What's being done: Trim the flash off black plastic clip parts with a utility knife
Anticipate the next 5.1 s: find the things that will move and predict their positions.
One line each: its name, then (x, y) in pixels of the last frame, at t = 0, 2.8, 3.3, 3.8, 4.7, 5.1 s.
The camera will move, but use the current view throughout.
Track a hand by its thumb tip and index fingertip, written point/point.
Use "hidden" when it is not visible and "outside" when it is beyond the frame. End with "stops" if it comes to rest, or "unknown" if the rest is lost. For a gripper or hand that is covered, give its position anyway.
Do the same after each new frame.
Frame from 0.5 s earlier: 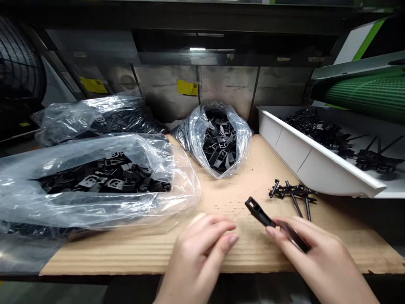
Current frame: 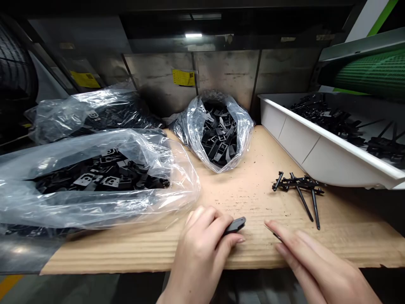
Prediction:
utility knife with white handle: hidden (269, 265) (337, 248) (271, 277) (279, 236) (318, 261)
long black plastic clip: (234, 226) (245, 246) (237, 257) (244, 256) (245, 245) (241, 241)
left hand: (234, 231)/(236, 234) (239, 250)/(245, 264) (235, 254)/(239, 268) (236, 258)/(244, 262) (242, 245)/(251, 238) (233, 237)/(243, 234)

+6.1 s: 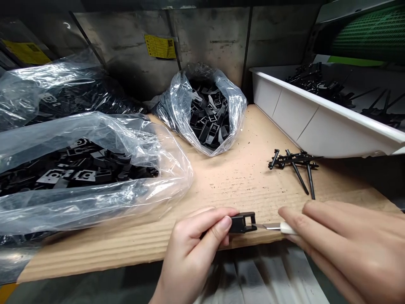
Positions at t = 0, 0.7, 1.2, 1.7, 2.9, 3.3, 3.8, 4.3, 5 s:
utility knife with white handle: (283, 227) (268, 223) (287, 217) hidden (259, 228) (276, 223) (244, 234) (255, 255) (264, 228)
long black plastic clip: (239, 223) (239, 224) (238, 219) (231, 217) (237, 219) (235, 228) (228, 246) (230, 244) (230, 234)
left hand: (230, 221)/(244, 215) (230, 220)/(242, 215) (230, 213)/(240, 213) (237, 209)/(239, 196) (233, 223)/(247, 215) (234, 216)/(246, 236) (225, 225)/(232, 260) (228, 224)/(233, 260) (225, 223)/(235, 244)
right hand: (309, 232)/(286, 228) (309, 236)/(275, 226) (272, 226)/(262, 226) unknown

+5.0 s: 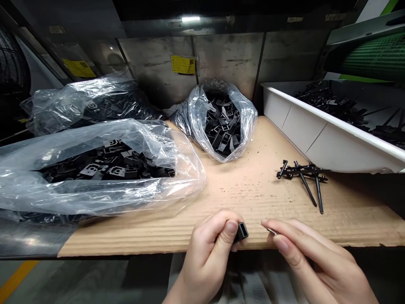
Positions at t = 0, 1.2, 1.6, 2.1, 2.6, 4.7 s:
utility knife with white handle: (271, 231) (257, 221) (258, 219) (258, 225) (273, 261) (276, 217)
long black plastic clip: (240, 231) (238, 217) (239, 216) (240, 214) (243, 215) (181, 99)
left hand: (236, 221)/(244, 242) (237, 220)/(252, 215) (239, 219)/(255, 215) (237, 219)/(251, 212) (236, 221)/(253, 209) (171, 96)/(176, 91)
right hand: (274, 240)/(259, 228) (262, 229)/(253, 239) (265, 228)/(258, 241) (262, 231)/(262, 255) (257, 236)/(258, 268) (257, 217)/(250, 220)

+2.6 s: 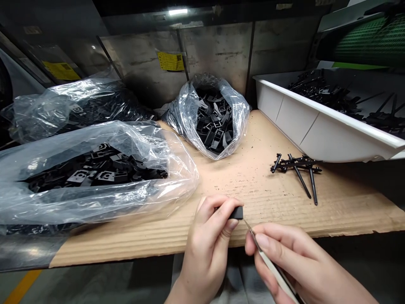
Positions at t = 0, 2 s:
utility knife with white handle: (266, 258) (269, 212)
long black plastic clip: (235, 213) (163, 96)
left hand: (229, 219)/(245, 206) (151, 93)/(158, 88)
right hand: (249, 233)/(251, 265) (250, 213)/(244, 217)

